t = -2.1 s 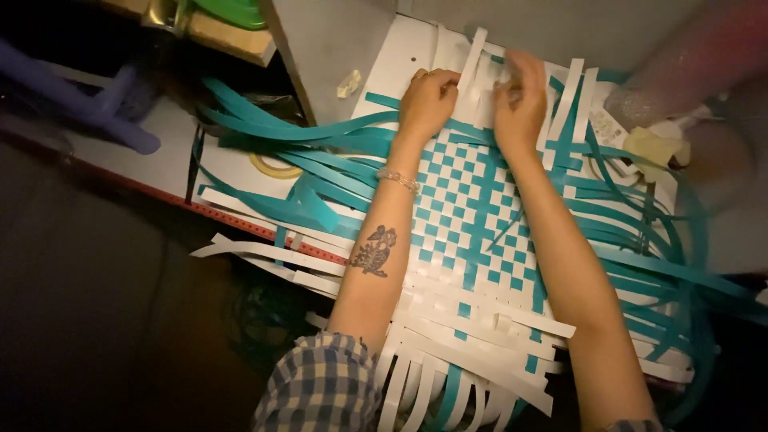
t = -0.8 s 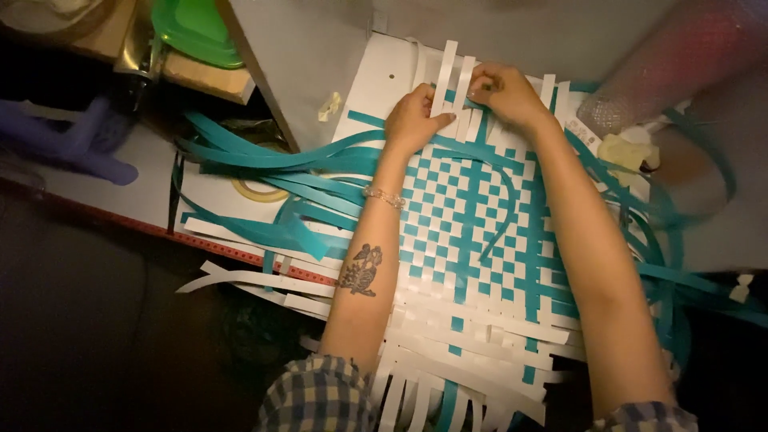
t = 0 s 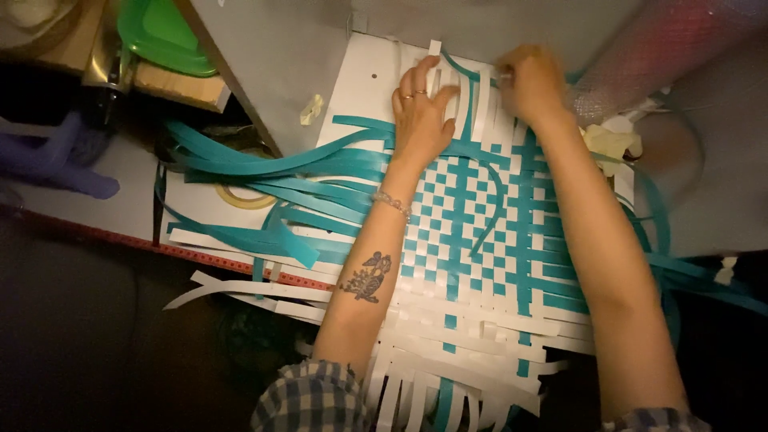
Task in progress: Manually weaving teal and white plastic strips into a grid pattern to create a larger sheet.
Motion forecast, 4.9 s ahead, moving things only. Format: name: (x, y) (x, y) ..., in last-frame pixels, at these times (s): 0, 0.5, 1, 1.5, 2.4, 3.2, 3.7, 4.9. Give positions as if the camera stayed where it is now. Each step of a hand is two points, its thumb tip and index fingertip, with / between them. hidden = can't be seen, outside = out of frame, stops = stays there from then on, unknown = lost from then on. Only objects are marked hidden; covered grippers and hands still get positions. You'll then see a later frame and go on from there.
long teal plastic strip: (470, 74) (627, 179) (616, 156) (604, 153) (593, 146) (584, 124) (585, 125) (584, 136)
left hand: (448, 120)/(457, 92) (462, 129)/(460, 122) (463, 112)/(461, 116) (464, 107)/(457, 117) (450, 108)/(450, 107) (448, 117)/(443, 113) (436, 116)/(431, 120) (450, 93)/(442, 109)
right hand: (510, 78)/(497, 66) (492, 92)/(485, 100) (482, 114)/(482, 121) (515, 81)/(524, 45) (464, 107)/(463, 107) (459, 103)/(465, 117) (465, 103)/(469, 117) (457, 110)/(459, 92)

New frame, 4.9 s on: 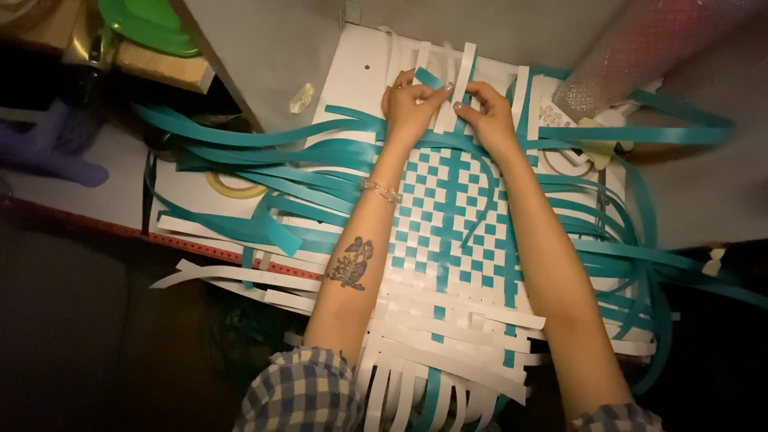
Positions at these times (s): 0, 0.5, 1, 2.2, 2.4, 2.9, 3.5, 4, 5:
long teal plastic strip: (582, 133) (578, 132) (579, 132) (574, 132) (576, 133) (577, 133) (580, 134) (575, 137) (552, 130)
left hand: (449, 89)/(440, 105) (430, 90)/(430, 86) (434, 89)/(413, 69) (429, 91)/(427, 96) (422, 90)/(423, 71) (415, 82)/(418, 82) (412, 87)/(427, 74) (399, 79)/(405, 80) (396, 76)/(391, 81)
right hand: (456, 106)/(457, 87) (454, 93)/(449, 94) (458, 94)/(456, 97) (452, 95)/(449, 90) (454, 94)/(450, 90) (458, 93)/(453, 90) (454, 96)/(452, 94) (465, 89)/(481, 61) (431, 89)/(416, 64)

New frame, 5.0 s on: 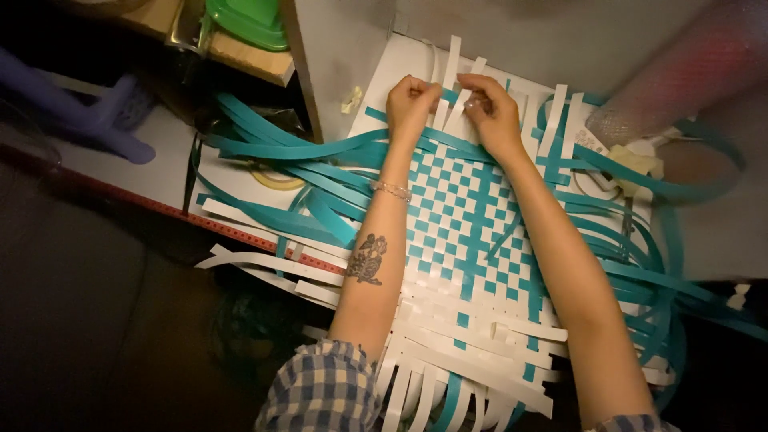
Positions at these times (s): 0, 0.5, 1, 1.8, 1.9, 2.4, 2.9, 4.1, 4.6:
long teal plastic strip: (588, 156) (587, 155) (586, 158) (587, 155) (590, 152) (487, 108) (526, 133) (528, 144) (498, 116)
left hand: (438, 90)/(432, 94) (439, 99)/(421, 69) (416, 84)/(415, 66) (398, 87)/(419, 84) (412, 84)/(428, 89) (408, 106)/(426, 98) (382, 87)/(398, 88) (348, 125)/(319, 132) (411, 139)/(418, 117)
right hand: (471, 105)/(460, 81) (452, 110)/(450, 81) (455, 114)/(447, 96) (455, 104)/(451, 106) (444, 110)/(441, 112) (519, 108)/(510, 93) (594, 168)/(594, 149) (583, 140)/(583, 139) (542, 139)/(532, 124)

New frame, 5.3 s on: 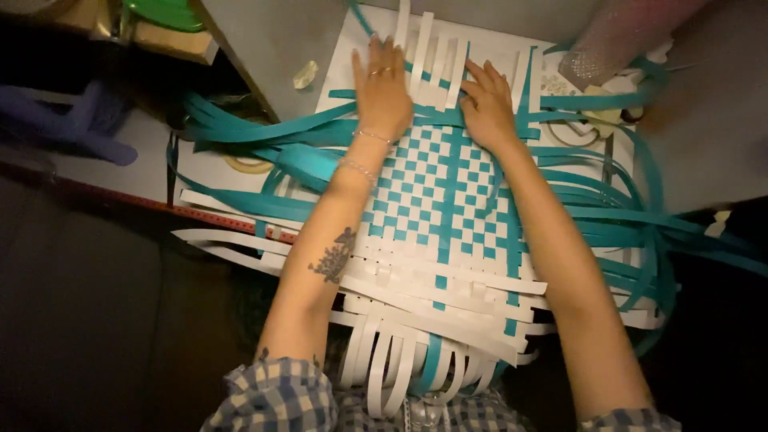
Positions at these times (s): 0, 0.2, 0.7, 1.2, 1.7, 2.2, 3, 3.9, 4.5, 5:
long teal plastic strip: (444, 84) (441, 91) (441, 108) (442, 107) (443, 108) (445, 110) (467, 113) (467, 113) (450, 105) (478, 110)
left hand: (401, 91)/(401, 44) (397, 93)/(392, 52) (398, 97)/(391, 83) (430, 124)/(409, 73) (429, 127)/(398, 58) (424, 129)/(414, 110) (426, 129)/(417, 111) (387, 100)/(391, 94) (349, 80)/(367, 72) (433, 99)/(428, 54)
right hand: (464, 95)/(453, 85) (468, 98)/(450, 90) (467, 109)/(460, 107) (467, 109)/(458, 103) (469, 109)/(463, 106) (479, 103)/(463, 100) (534, 129)/(527, 114) (533, 124)/(525, 116) (532, 121)/(527, 113) (527, 123)/(523, 114)

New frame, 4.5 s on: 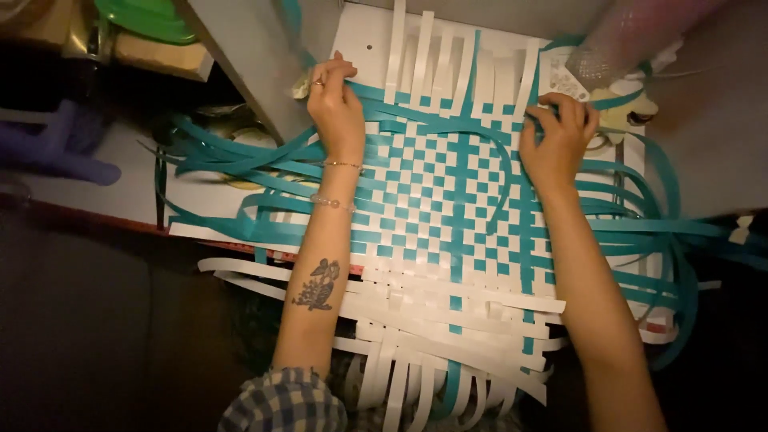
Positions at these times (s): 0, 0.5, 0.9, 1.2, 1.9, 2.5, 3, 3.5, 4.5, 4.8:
long teal plastic strip: (446, 104) (475, 107) (483, 109) (505, 107) (481, 102) (466, 114) (466, 109) (468, 63) (471, 65) (468, 77)
left hand: (337, 81)/(356, 72) (428, 99)/(421, 51) (449, 136)/(443, 102) (449, 137)/(444, 102) (452, 138)/(444, 101) (346, 47)/(344, 38) unknown
right hand: (532, 117)/(527, 109) (527, 120)/(523, 110) (561, 114)/(579, 104) (651, 126)/(694, 122) outside outside (728, 194)/(733, 181) (754, 199)/(719, 206) (558, 87)/(553, 75) (566, 97)/(554, 83)

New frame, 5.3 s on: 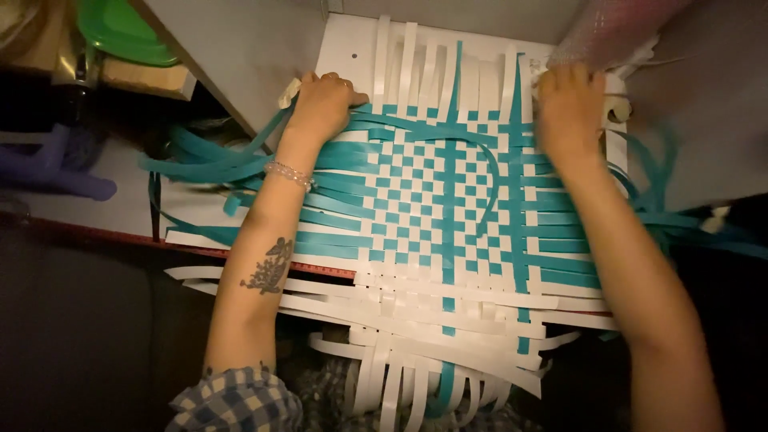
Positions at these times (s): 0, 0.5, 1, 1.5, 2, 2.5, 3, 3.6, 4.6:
long teal plastic strip: (451, 114) (433, 112) (432, 114) (432, 118) (443, 115) (434, 112) stops
left hand: (334, 102)/(367, 106) (340, 105)/(365, 102) (415, 116)/(401, 87) (418, 126)/(408, 95) (415, 123)/(411, 96) (413, 122)/(410, 94) (413, 122)/(409, 93) (415, 122)/(410, 97) (406, 126)/(395, 83)
right hand: (544, 99)/(542, 83) (479, 114)/(470, 107) (481, 118)/(472, 115) (482, 118)/(473, 116) (480, 116)/(471, 106) (475, 119)/(472, 106) (476, 121)/(472, 111) stops

